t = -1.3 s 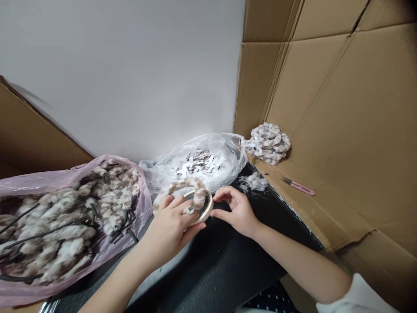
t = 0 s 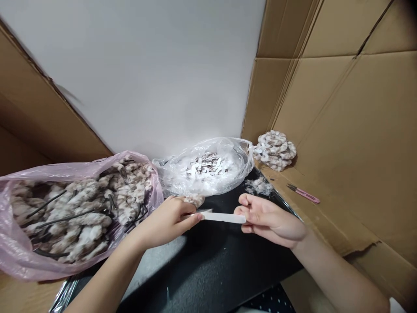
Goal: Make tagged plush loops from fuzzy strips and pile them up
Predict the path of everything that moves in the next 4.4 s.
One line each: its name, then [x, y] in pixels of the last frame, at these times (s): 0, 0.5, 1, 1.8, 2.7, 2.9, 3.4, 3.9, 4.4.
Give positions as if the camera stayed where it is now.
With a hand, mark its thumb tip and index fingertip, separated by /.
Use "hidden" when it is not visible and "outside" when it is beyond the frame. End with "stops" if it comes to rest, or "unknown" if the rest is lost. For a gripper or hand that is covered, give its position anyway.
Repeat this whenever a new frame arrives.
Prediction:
white tape roll: [192, 213] hidden hidden [195, 225] stops
fuzzy white and brown plush strip: [191, 201] [191, 202] [194, 196] [170, 227] [202, 217] [203, 218] [208, 217] stops
short white tape strip: [223, 217] [219, 217] [216, 215] [236, 219] [234, 213] [233, 213] [226, 191] [228, 190] [224, 217]
left hand: [203, 214]/[188, 230] [210, 220]/[197, 232] [207, 210]/[194, 226] [201, 221]/[197, 213] [215, 205]/[213, 208] [215, 204]/[211, 206] [219, 206]/[213, 208] [226, 216]/[221, 216] [220, 207]/[214, 213]
right hand: [245, 216]/[247, 207] [220, 225]/[218, 206] [215, 217]/[217, 221] [239, 222]/[240, 227] [223, 207]/[227, 211] [224, 207]/[227, 212] [222, 215]/[235, 184] [224, 212]/[234, 182] [222, 211]/[223, 199]

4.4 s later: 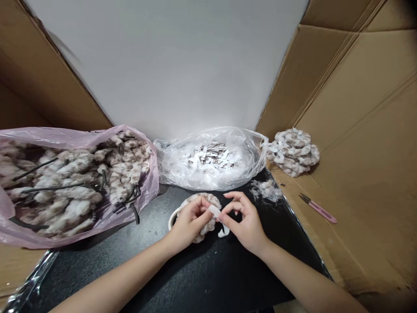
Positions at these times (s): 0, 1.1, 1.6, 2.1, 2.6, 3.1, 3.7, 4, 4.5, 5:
fuzzy white and brown plush strip: [201, 217] [201, 210] [200, 206] [211, 226] [214, 225] [220, 226] [219, 223] [217, 222] [220, 221] [215, 219]
short white tape strip: [220, 220] [225, 224] [216, 222] [211, 260] [220, 249] [229, 238] [216, 219] [212, 208] [214, 205] [213, 203]
left hand: [218, 208]/[210, 212] [218, 212]/[216, 216] [211, 211]/[211, 216] [220, 241]/[221, 247] [220, 235]/[219, 244] [223, 241]/[226, 243] [220, 237]/[222, 241] [218, 224]/[224, 218] [217, 218]/[218, 221] [217, 217]/[208, 225]
right hand: [220, 213]/[224, 199] [215, 214]/[222, 209] [224, 205]/[224, 198] [219, 226]/[211, 229] [215, 244]/[219, 238] [228, 227]/[218, 228] [224, 216]/[214, 219] [223, 216]/[214, 211] [224, 216]/[216, 207] [223, 217]/[216, 208]

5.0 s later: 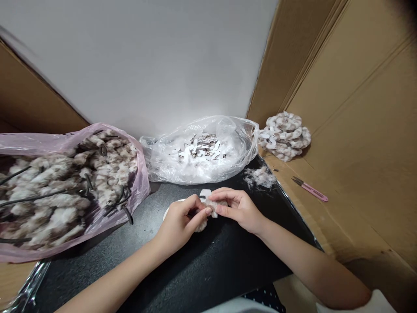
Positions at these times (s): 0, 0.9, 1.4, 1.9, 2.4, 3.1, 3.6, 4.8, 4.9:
fuzzy white and brown plush strip: [208, 211] [194, 233] [205, 211] [206, 209] [204, 211] [192, 223] [197, 211] [212, 213] [212, 214]
short white tape strip: [205, 196] [203, 208] [209, 193] [209, 193] [206, 195] [202, 215] [205, 220] [215, 204] [215, 205]
left hand: [210, 209]/[202, 217] [207, 216]/[210, 232] [207, 210]/[206, 210] [210, 211]/[207, 210] [210, 210]/[198, 212] [198, 215]/[201, 227] [208, 211]/[196, 228] [209, 215]/[209, 211] [209, 216]/[206, 218]
right hand: [215, 208]/[209, 201] [212, 227]/[204, 218] [217, 214]/[210, 199] [216, 207]/[209, 195] [216, 221]/[206, 203] [212, 239]/[204, 227] [218, 233]/[220, 237] [210, 204]/[216, 210] [211, 206]/[217, 211]

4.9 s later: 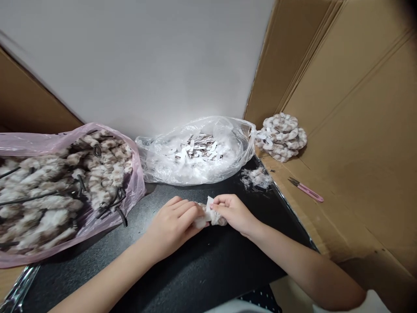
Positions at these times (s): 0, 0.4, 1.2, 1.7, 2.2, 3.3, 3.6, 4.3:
fuzzy white and brown plush strip: [208, 216] [207, 216] [210, 212] [204, 205] [201, 204] [201, 209] [206, 213] [209, 209]
short white tape strip: [210, 207] [209, 209] [212, 209] [205, 211] [205, 216] [204, 220] [207, 210] [200, 206]
left hand: [205, 218]/[201, 220] [206, 230]/[210, 230] [209, 224]/[207, 224] [206, 215]/[201, 218] [203, 213]/[198, 222] [203, 219]/[197, 230] [202, 215]/[204, 215] [203, 218]/[207, 217]
right hand: [207, 207]/[213, 212] [207, 211]/[211, 216] [209, 204]/[212, 210] [208, 212]/[209, 218] [205, 215]/[204, 221] [214, 226]/[216, 229] [209, 205]/[212, 208] [207, 212]/[213, 201]

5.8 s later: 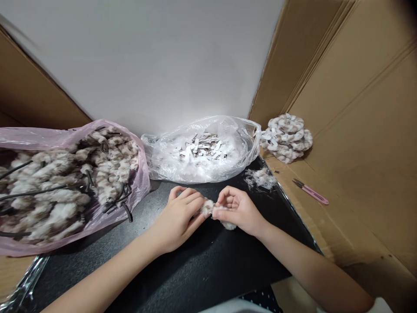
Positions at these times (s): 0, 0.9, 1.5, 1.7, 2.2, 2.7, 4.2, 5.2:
fuzzy white and brown plush strip: [214, 211] [215, 219] [214, 219] [214, 219] [214, 219] [214, 219] [215, 222] [215, 224]
left hand: [206, 211]/[203, 216] [206, 207]/[209, 207] [209, 208]/[207, 213] [205, 206]/[204, 207] [207, 209]/[206, 211] [205, 207]/[204, 211] [207, 207]/[207, 209] [205, 208]/[206, 208]
right hand: [211, 219]/[220, 204] [212, 207]/[222, 205] [209, 214]/[222, 208] [209, 212]/[222, 209] [207, 214]/[220, 210] [214, 205]/[224, 205] [210, 209]/[223, 207] [213, 205]/[219, 202]

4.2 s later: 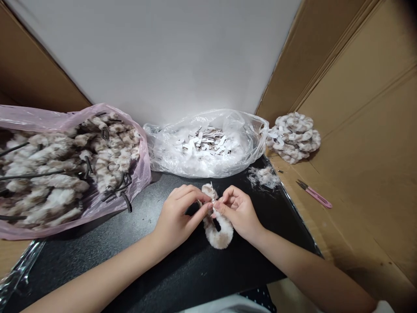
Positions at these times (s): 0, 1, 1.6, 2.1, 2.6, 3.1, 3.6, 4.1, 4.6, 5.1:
fuzzy white and brown plush strip: [216, 218] [217, 220] [218, 220] [220, 209] [218, 209] [216, 219] [216, 223] [204, 236] [213, 220] [205, 219]
short white tape strip: [214, 203] [214, 203] [214, 204] [217, 205] [216, 204] [215, 204] [215, 210] [212, 212] [217, 205] [215, 205]
left hand: [209, 203]/[209, 205] [207, 204]/[208, 204] [212, 203]/[210, 210] [217, 208]/[213, 206] [200, 194]/[196, 192] [210, 202]/[202, 217] [215, 207]/[212, 217] [213, 204]/[204, 225] [219, 218]/[212, 207] [220, 207]/[211, 202]
right hand: [213, 205]/[225, 204] [216, 201]/[222, 198] [215, 203]/[223, 200] [219, 206]/[220, 206] [219, 201]/[222, 198] [214, 214]/[218, 203] [215, 217]/[223, 217] [209, 227]/[218, 223] [216, 203]/[225, 208] [307, 184]/[312, 181]

